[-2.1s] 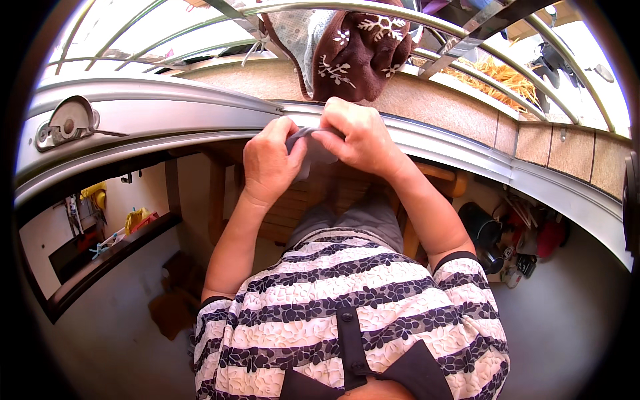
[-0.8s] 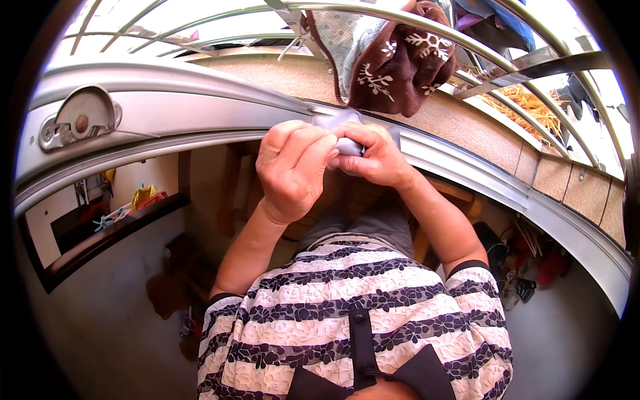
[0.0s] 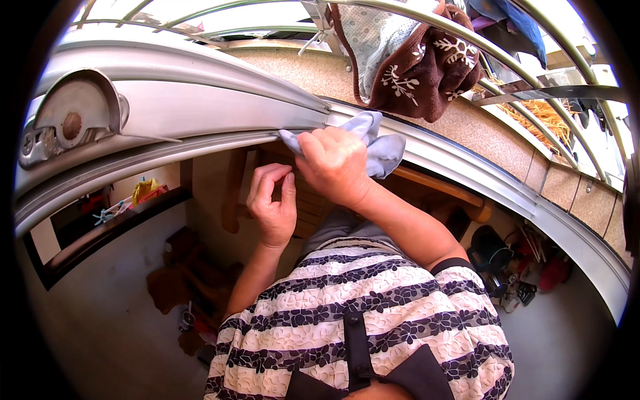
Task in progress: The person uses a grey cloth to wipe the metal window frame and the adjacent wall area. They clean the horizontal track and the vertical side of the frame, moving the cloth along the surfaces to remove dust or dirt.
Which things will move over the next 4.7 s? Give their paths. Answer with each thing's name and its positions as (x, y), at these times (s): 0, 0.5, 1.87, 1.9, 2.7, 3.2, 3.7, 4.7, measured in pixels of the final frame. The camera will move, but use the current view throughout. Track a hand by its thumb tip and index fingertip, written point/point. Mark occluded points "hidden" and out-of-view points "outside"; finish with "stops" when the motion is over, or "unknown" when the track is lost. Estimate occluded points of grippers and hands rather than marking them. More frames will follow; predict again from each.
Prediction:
grey cloth: (368, 144) (368, 144) (381, 143) (379, 143) (375, 132) (360, 120) (370, 129) (368, 138)
left hand: (290, 173)/(288, 170) (296, 176)/(295, 172) (287, 190)/(287, 186) stops
right hand: (303, 156)/(306, 146) (298, 151)/(306, 143) (308, 149)/(308, 136) (309, 149)/(309, 134) (306, 142)/(319, 146) (305, 143)/(311, 138) (306, 143)/(317, 140) (310, 139)/(317, 137)

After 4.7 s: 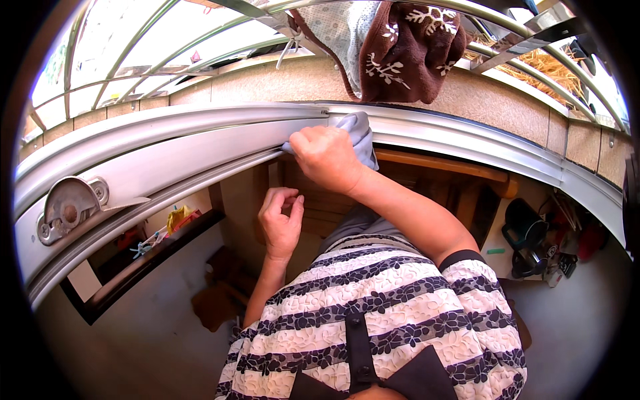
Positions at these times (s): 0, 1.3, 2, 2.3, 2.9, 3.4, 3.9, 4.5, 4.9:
grey cloth: (355, 135) (333, 128) (322, 143) (317, 139) (311, 142) (348, 161) (366, 191) (349, 182) (356, 182)
left hand: (298, 197)/(295, 192) (297, 204)/(294, 198) (287, 215)/(281, 210) (285, 203)/(280, 199) (307, 201)/(301, 200) (302, 199)/(299, 195) (351, 205)/(347, 179) (314, 180)/(319, 183) (322, 196)/(312, 172)
right hand: (299, 149)/(304, 147) (293, 159)/(296, 155) (240, 186)/(240, 176) (264, 167)/(265, 161) (247, 176)/(250, 169) (341, 139)/(341, 141) (368, 142)/(354, 160) (376, 184)/(367, 178) (375, 195)/(356, 191)

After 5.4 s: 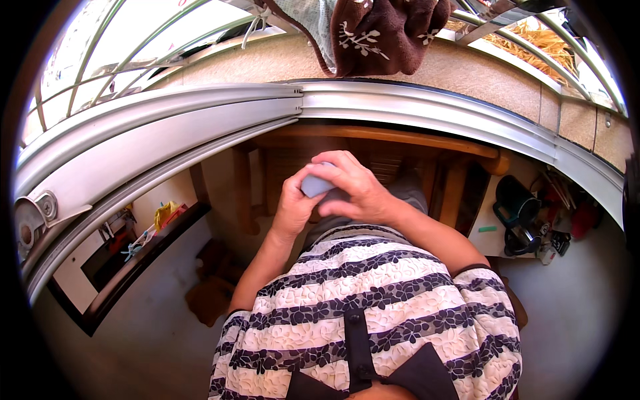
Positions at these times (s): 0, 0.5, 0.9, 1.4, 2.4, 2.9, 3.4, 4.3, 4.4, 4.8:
grey cloth: (317, 185) (357, 135) (325, 127) (264, 149) (250, 119) (208, 65) hidden hidden hidden (43, 150)
left hand: (324, 190)/(326, 174) (296, 204)/(299, 197) (288, 199)/(291, 192) (290, 181)/(293, 176) (302, 136)/(246, 134) (214, 58)/(161, 72) unknown
right hand: (324, 201)/(320, 163) (302, 131)/(307, 129) (320, 123)/(324, 101) (278, 157)/(260, 134) (246, 125)/(232, 104) (361, 106)/(362, 81) (347, 95)/(348, 70) (100, 136)/(43, 157) unknown

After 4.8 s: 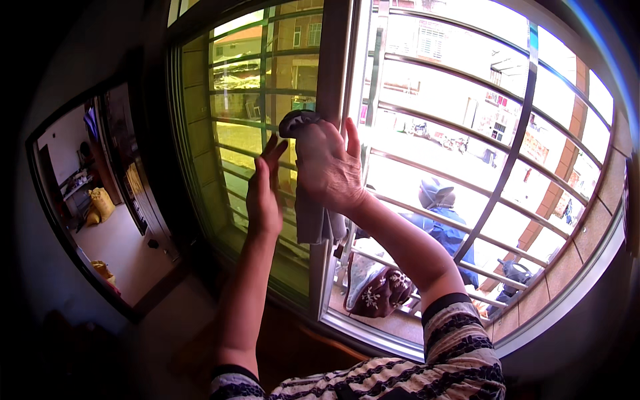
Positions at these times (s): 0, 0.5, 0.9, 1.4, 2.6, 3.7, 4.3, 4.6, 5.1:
grey cloth: (312, 190) (348, 28) (347, 47) (299, 45) (348, 74) (400, 3) (486, 33) (566, 80) hidden
left hand: (256, 161)/(282, 143) (250, 265)/(253, 260) (238, 272)/(241, 270) (237, 275)/(239, 273) (252, 302)/(255, 302) (365, 174)/(354, 126) (337, 166)/(328, 124) (324, 161)/(311, 126) (312, 165)/(298, 131)
right hand: (301, 163)/(302, 133) outside outside outside (362, 3)/outside outside outside unknown

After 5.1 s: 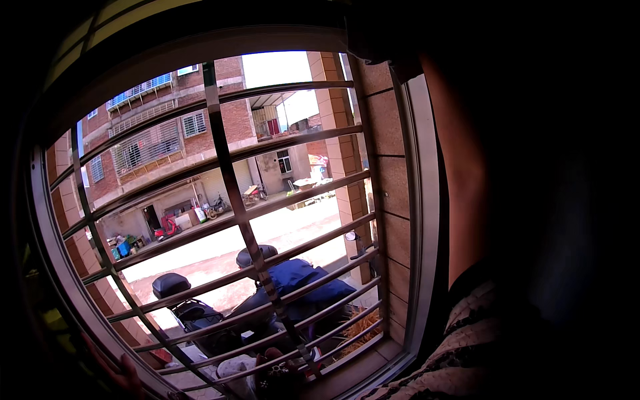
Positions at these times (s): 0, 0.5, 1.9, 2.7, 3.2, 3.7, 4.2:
grey cloth: (382, 42) (234, 48) (290, 389) outside (336, 373) (405, 51) (141, 88)
left hand: (115, 358)/(84, 339) (130, 357)/(92, 329) outside outside/(320, 398) (335, 395)/(341, 373) (112, 356)/(88, 345) (119, 344)/(86, 331)
right hand: outside/(355, 0) outside/(250, 0) (282, 379)/(265, 371) outside (342, 387)/(333, 368) (403, 20)/(417, 7) (116, 121)/(110, 75)

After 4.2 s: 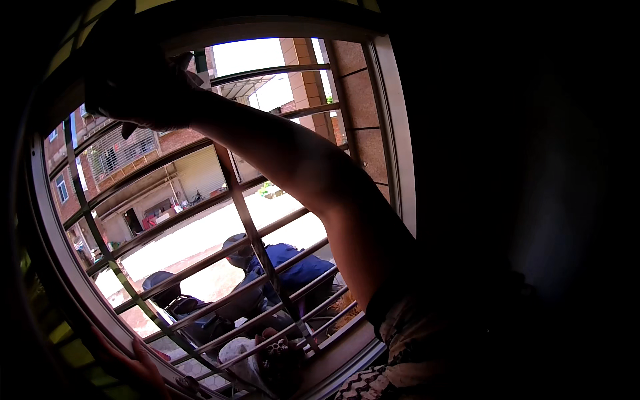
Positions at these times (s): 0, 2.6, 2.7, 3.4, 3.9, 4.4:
grey cloth: (135, 85) (364, 76) (359, 77) (352, 83) (152, 127) (135, 115)
right hand: (112, 117)/(107, 74) (365, 47)/(388, 23) (362, 49)/(378, 21) (367, 51)/(390, 29) (142, 68)/(140, 36) (127, 91)/(105, 70)

